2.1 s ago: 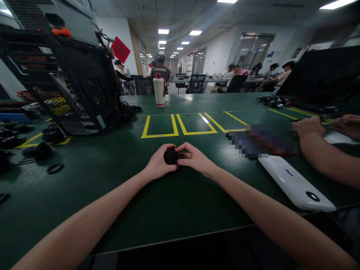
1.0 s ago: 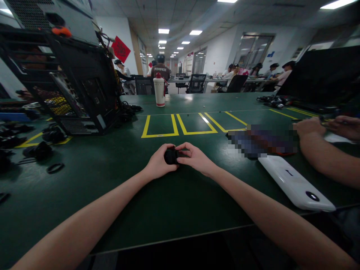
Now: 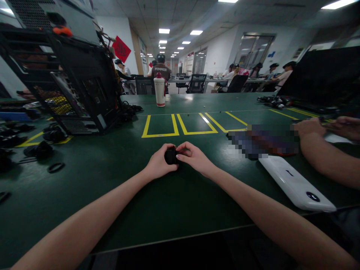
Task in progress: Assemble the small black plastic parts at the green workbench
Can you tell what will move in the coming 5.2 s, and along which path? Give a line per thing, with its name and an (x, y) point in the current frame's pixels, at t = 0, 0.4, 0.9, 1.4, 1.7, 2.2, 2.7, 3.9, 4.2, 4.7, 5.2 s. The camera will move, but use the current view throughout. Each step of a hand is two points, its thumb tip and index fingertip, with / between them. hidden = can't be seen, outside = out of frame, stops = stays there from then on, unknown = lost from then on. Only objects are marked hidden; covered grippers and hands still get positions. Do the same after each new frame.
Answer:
black plastic ring: (177, 155) (176, 155) (177, 154) (176, 155) (177, 155) (176, 155) (177, 155) (177, 155) (177, 155) (182, 156) (186, 157)
right hand: (177, 156)/(178, 150) (177, 158)/(177, 151) (178, 163)/(176, 150) (178, 161)/(176, 149) (177, 158)/(177, 151) (177, 156)/(176, 150) (178, 160)/(176, 149) (178, 161)/(176, 151) (178, 163)/(176, 149) (181, 163)/(178, 151) (192, 153)/(188, 144)

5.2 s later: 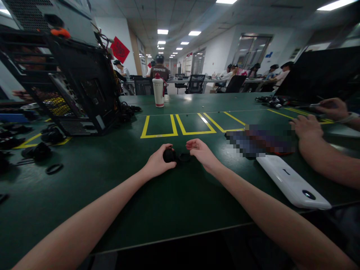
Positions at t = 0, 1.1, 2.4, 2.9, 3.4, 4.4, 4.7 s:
round black plastic housing: hidden hidden hidden hidden (70, 220) (171, 150) (171, 152)
left hand: (176, 163)/(174, 145) (185, 163)/(184, 149) unknown
right hand: (190, 153)/(187, 144) (190, 157)/(187, 143) outside/(82, 234) unknown

